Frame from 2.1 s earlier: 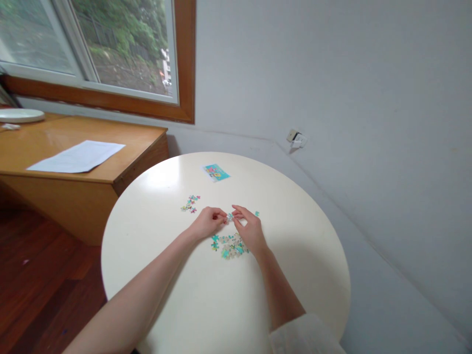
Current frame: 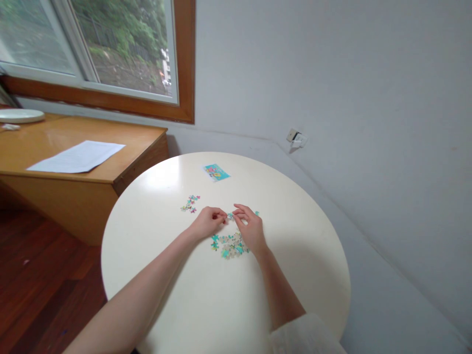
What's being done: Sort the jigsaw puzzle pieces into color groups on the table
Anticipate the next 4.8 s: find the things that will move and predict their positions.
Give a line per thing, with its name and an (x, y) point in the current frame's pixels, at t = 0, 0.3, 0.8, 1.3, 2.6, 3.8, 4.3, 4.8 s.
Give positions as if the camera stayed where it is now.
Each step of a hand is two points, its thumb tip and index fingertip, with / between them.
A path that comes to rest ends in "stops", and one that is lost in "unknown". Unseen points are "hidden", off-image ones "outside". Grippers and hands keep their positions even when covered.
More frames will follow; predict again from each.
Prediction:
light blue patterned puzzle piece: (230, 215) (231, 215) (231, 216) (233, 214) (228, 216) (204, 205) (203, 204) hidden
left hand: (224, 219)/(228, 221) (220, 215)/(226, 215) (218, 214)/(224, 215) (223, 218)/(227, 218) (227, 222)/(231, 215) (205, 207)/(204, 205) (202, 205)/(201, 204) (199, 204)/(200, 205)
right hand: (235, 215)/(233, 206) (235, 215)/(233, 206) (235, 215)/(233, 206) (238, 214)/(235, 205) (233, 217)/(232, 205) (235, 217)/(233, 205) (234, 218)/(231, 207) (223, 231)/(221, 231)

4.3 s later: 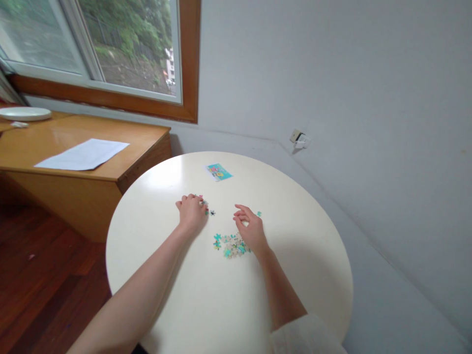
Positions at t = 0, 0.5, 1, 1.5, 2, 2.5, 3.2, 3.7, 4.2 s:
turquoise puzzle piece: (218, 237) (218, 237) (218, 237) (218, 234) (219, 232) (219, 230) (218, 231) (222, 222) (241, 213)
right hand: (237, 217)/(233, 207) (225, 231)/(223, 230) (218, 240)/(218, 235) (219, 237)/(218, 234) (219, 235)/(221, 231) (220, 233)/(222, 229) (220, 233)/(217, 231) (225, 223)/(221, 219) (244, 213)/(240, 211)

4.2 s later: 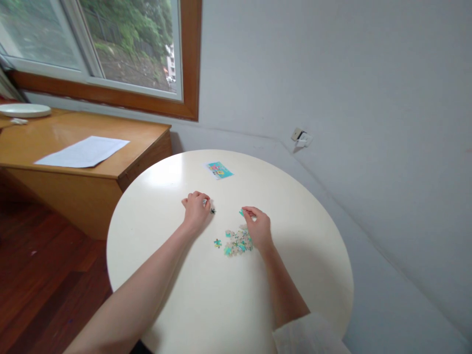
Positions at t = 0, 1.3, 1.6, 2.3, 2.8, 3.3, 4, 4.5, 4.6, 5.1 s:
turquoise puzzle piece: (242, 211) (253, 208) stops
turquoise patterned puzzle piece: (229, 233) (229, 233) (229, 233) (229, 231) (233, 220) (231, 218) (232, 218) (230, 215) (227, 212) (213, 201)
left hand: (207, 201)/(210, 202) (208, 201)/(212, 202) (209, 201)/(212, 202) (209, 201)/(212, 202) (217, 208)/(222, 209) (225, 217)/(230, 219) (231, 220)/(232, 217) (229, 217)/(229, 215) (225, 213)/(225, 212) (211, 203)/(211, 202)
right hand: (244, 211)/(240, 210) (259, 214)/(252, 209) (252, 214)/(247, 210) (230, 232)/(227, 232) (235, 220)/(229, 217) (233, 219)/(231, 214) (235, 216)/(231, 213) (241, 212)/(235, 209) (242, 211)/(236, 209) (238, 215)/(233, 211)

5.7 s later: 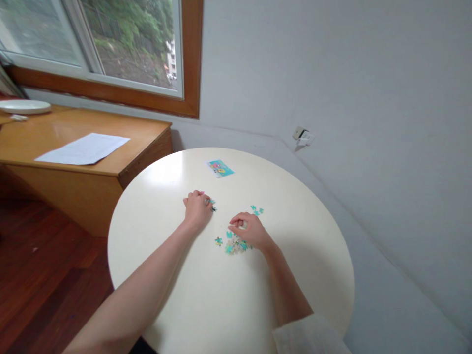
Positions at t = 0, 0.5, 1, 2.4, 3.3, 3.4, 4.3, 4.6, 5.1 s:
turquoise puzzle piece: (229, 235) (229, 235) (229, 232) (230, 221) (232, 215) (232, 214) (233, 211) stops
left hand: (210, 202)/(211, 202) (209, 202)/(210, 201) (209, 201)/(211, 200) (226, 212)/(229, 213) (231, 218)/(234, 213) (232, 217)/(234, 213) (229, 211)/(233, 210) stops
right hand: (230, 227)/(230, 225) (229, 238)/(229, 232) (228, 235)/(228, 231) (234, 220)/(231, 221) (237, 214)/(235, 210) stops

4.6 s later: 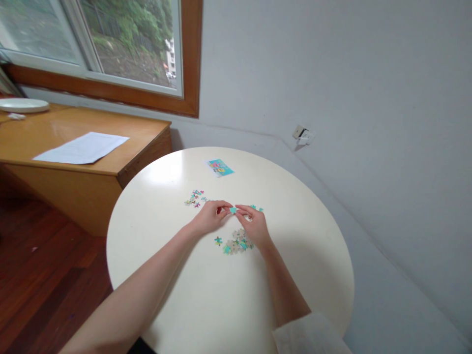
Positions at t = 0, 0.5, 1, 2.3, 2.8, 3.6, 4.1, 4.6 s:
turquoise puzzle piece: (233, 210) (232, 210) (233, 210) (234, 210) (233, 210) (234, 212) (263, 207) (261, 210)
right hand: (236, 213)/(234, 207) (236, 213)/(234, 207) (236, 212)/(234, 207) (236, 214)/(233, 207) (236, 214)/(233, 208) (237, 212)/(234, 207) (268, 207)/(264, 202) (268, 215)/(264, 211)

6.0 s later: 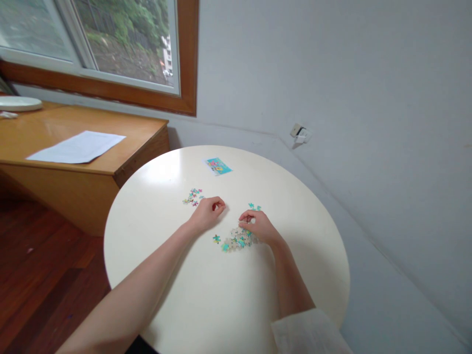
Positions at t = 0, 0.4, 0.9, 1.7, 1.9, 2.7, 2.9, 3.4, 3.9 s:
turquoise puzzle piece with beige back: (241, 221) (238, 216) (235, 213) (233, 210) stops
left hand: (224, 207)/(224, 209) (228, 209)/(228, 211) (235, 215)/(232, 217) (231, 211)/(229, 213) (230, 210)/(230, 211) stops
right hand: (240, 224)/(239, 222) (236, 218)/(238, 216) (231, 213)/(237, 212) (234, 211)/(238, 211) stops

